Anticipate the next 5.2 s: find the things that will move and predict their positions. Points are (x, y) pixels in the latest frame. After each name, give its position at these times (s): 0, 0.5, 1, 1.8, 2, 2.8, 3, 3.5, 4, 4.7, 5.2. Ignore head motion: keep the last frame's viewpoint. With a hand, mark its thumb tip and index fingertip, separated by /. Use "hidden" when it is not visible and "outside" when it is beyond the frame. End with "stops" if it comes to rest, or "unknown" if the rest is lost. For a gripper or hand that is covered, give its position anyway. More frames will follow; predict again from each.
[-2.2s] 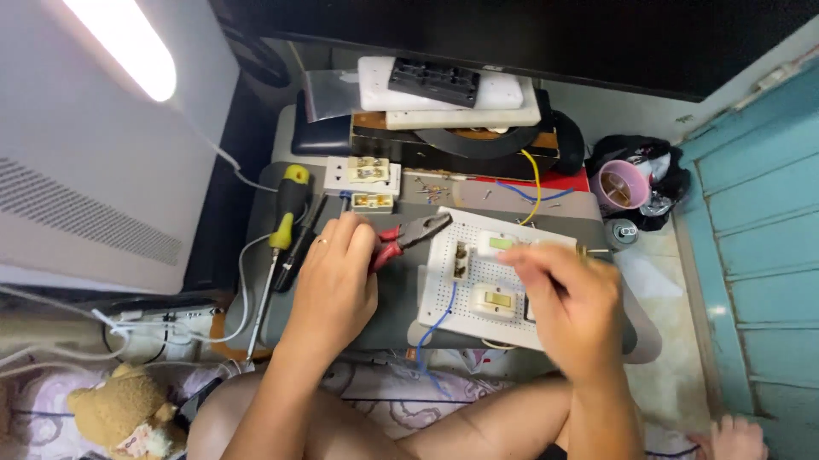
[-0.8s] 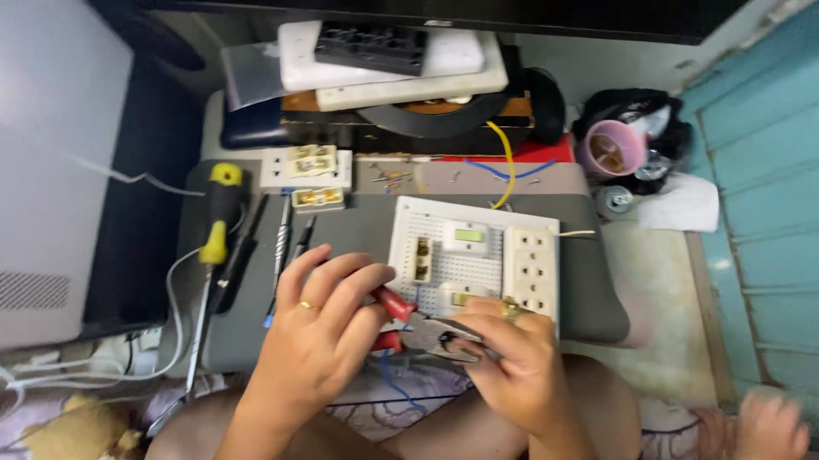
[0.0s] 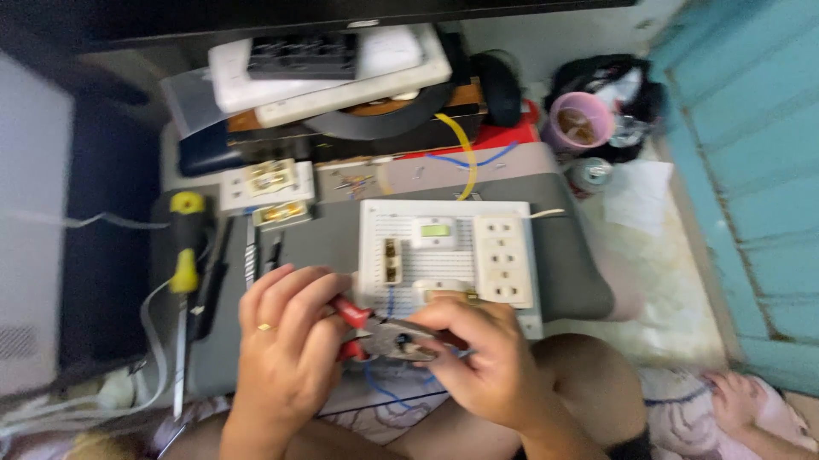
red-handled pliers: (366, 335) (373, 349) (375, 360) (378, 363) (378, 364) (370, 382) (365, 373) (364, 370) (359, 371) stops
left hand: (342, 328)/(344, 323) (334, 331)/(331, 348) (327, 341)/(330, 358) (332, 341)/(331, 356) (338, 340)/(335, 352) (338, 355)/(338, 346) (336, 344)/(343, 327) (333, 331)/(341, 331) (322, 334)/(333, 335) (327, 324)/(354, 286) (338, 349)/(331, 343)
right hand: (419, 339)/(409, 335) (420, 368)/(419, 350) (420, 377)/(420, 360) (423, 373)/(418, 366) (428, 379)/(419, 366) (390, 385)/(393, 382) (396, 382)/(398, 370) (393, 376)/(398, 367) (383, 390)/(390, 369) (388, 354)/(371, 373) (384, 364)/(382, 376)

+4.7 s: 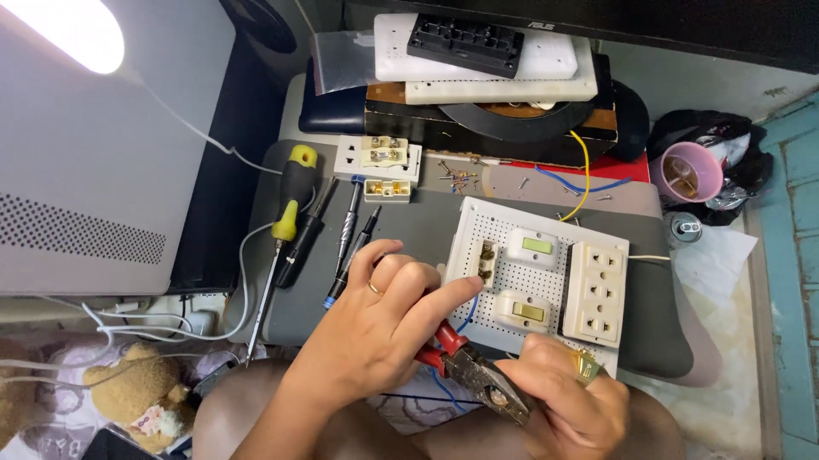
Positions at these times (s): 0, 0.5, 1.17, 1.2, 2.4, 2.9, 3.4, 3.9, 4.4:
red-handled pliers: (458, 358) (454, 364) (455, 358) (456, 358) (449, 373) (453, 364) (454, 366) (451, 373) (449, 380)
left hand: (433, 307)/(471, 277) (443, 334)/(427, 326) (449, 320)/(464, 288) (450, 320)/(468, 285) (431, 336)/(412, 339) (439, 324)/(468, 286) (429, 330)/(475, 283) (435, 327)/(438, 322) (423, 324)/(412, 343)
right hand: (509, 355)/(482, 368) (495, 362)/(487, 373) (494, 359)/(497, 370) (495, 360)/(496, 370) (482, 391)/(490, 387) (498, 355)/(489, 380) (488, 376)/(486, 377) (503, 377)/(484, 383) (475, 391)/(488, 394)

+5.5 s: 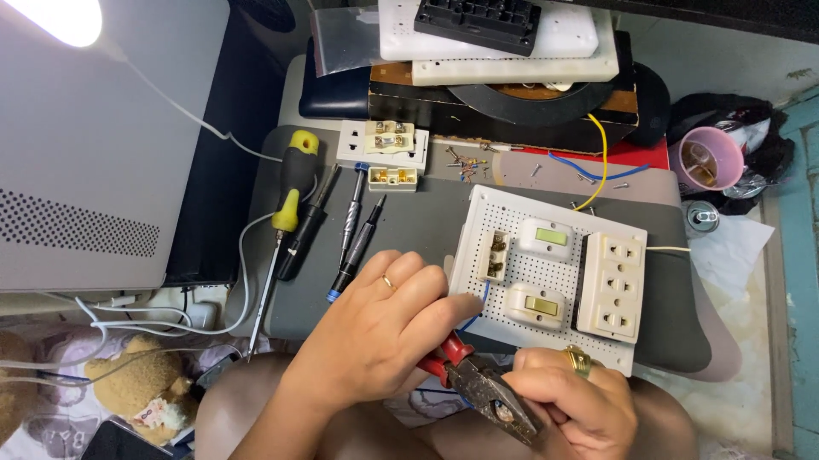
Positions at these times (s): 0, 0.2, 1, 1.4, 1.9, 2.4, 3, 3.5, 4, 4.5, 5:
red-handled pliers: (458, 364) (456, 374) (457, 359) (456, 360) (456, 372) (457, 365) (457, 369) (457, 363) (460, 362) (484, 357) (495, 350)
left hand: (459, 330)/(468, 300) (441, 327)/(428, 331) (462, 325)/(465, 293) (443, 320)/(446, 305) (427, 324)/(418, 336) (459, 327)/(470, 293) (446, 331)/(433, 325) (447, 324)/(452, 310) (429, 336)/(418, 330) (496, 379)/(489, 361) (509, 371)/(524, 337)
right hand: (500, 377)/(491, 396) (502, 385)/(488, 403) (509, 363)/(495, 374) (490, 387)/(496, 375) (494, 391)/(496, 381) (497, 386)/(491, 385) (502, 394)/(492, 392) (505, 372)/(489, 393) (514, 362)/(499, 374) (528, 372)/(530, 353) (542, 354)/(526, 367)

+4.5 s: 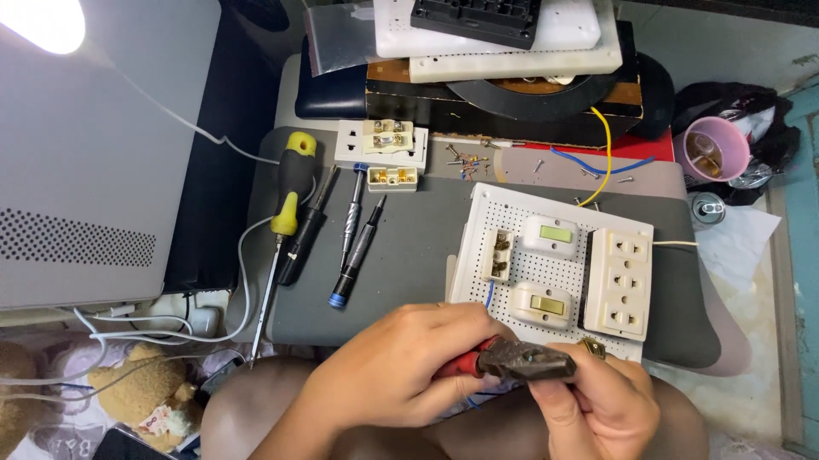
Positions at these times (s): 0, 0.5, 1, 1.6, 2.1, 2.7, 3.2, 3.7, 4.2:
red-handled pliers: (486, 359) (498, 352) (511, 351) (502, 360) (507, 367) (503, 363) (506, 367) (482, 351) (476, 331)
short blue wire: hidden (519, 373) (550, 406) (559, 360) (566, 370) (563, 367) (565, 373) (537, 350) (540, 342)
left hand: (499, 381)/(492, 363) (513, 373)/(527, 337) (519, 363)/(527, 313) (524, 382)/(541, 332) (529, 389)/(548, 345) (516, 383)/(513, 366) (518, 390)/(513, 389) (482, 378)/(468, 348) (467, 347)/(469, 325)
right hand: (532, 373)/(534, 353) (546, 355)/(530, 367) (553, 361)/(519, 359) (572, 374)/(533, 387) (579, 384)/(542, 394) (580, 377)/(536, 395) (587, 388)/(539, 409) (544, 359)/(511, 377) (544, 349)/(512, 349)

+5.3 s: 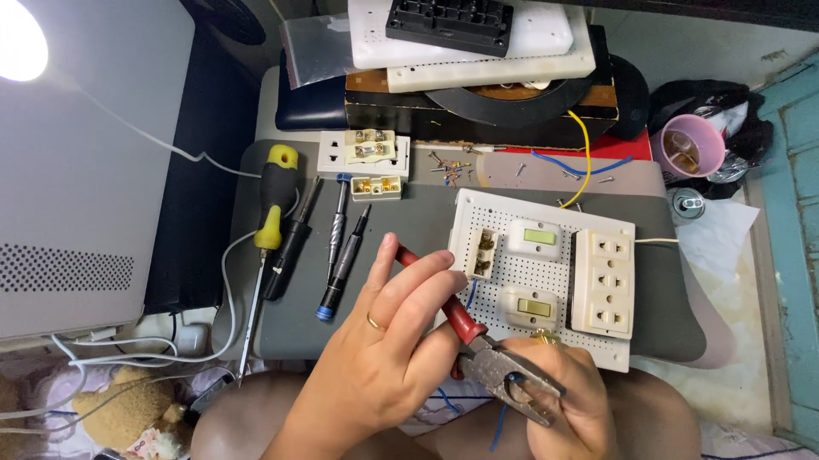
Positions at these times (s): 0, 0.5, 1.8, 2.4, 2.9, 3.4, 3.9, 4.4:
red-handled pliers: (471, 348) (472, 361) (473, 354) (484, 358) (478, 359) (485, 361) (488, 374) (477, 378)
short blue wire: (502, 415) (506, 425) (508, 403) (513, 408) (513, 434) (533, 365) (544, 369) (539, 379)
left hand: (445, 330)/(428, 344) (443, 335)/(428, 356) (429, 329)/(442, 346) (442, 369)/(453, 368) (439, 383)/(453, 370) (462, 382)/(463, 377) (482, 388)/(475, 396) (461, 395)/(475, 390)
right hand: (519, 366)/(480, 371) (515, 386)/(498, 383) (521, 377)/(518, 360) (531, 365)/(517, 373) (536, 376)/(490, 402) (543, 382)/(500, 395) (570, 376)/(528, 406) (570, 394)/(526, 428)

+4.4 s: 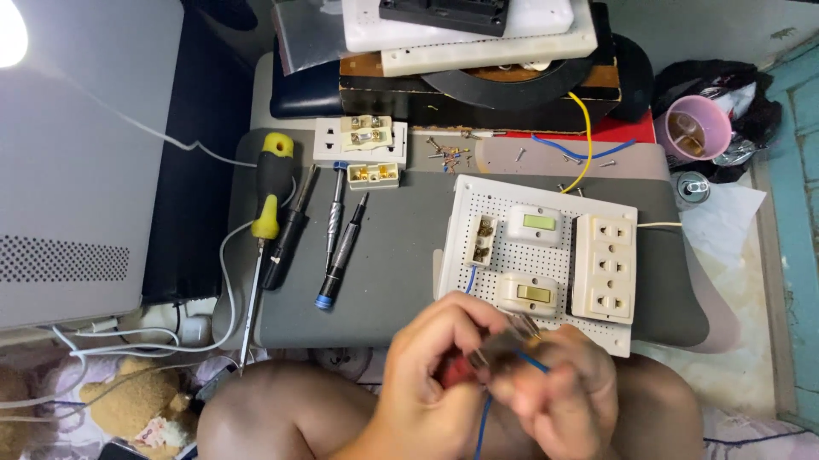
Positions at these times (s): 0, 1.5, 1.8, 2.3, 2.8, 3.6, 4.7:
red-handled pliers: (473, 364) (428, 290) (426, 292) (437, 297) (455, 293) (460, 326) (426, 361)
short blue wire: (535, 364) (485, 384) (492, 386) (512, 317) (541, 311) (507, 346) hidden
left hand: (458, 382)/(471, 377) (472, 332)/(423, 319) (467, 329)/(413, 320) (419, 302)/(409, 321) (434, 288)/(439, 286) (444, 308)/(429, 321) (412, 293)/(429, 315)
right hand: (565, 379)/(523, 413) (491, 343)/(480, 284) (486, 342)/(474, 291) (522, 320)/(513, 320) (544, 310)/(530, 313) (512, 354)/(511, 340) (471, 386)/(465, 405)

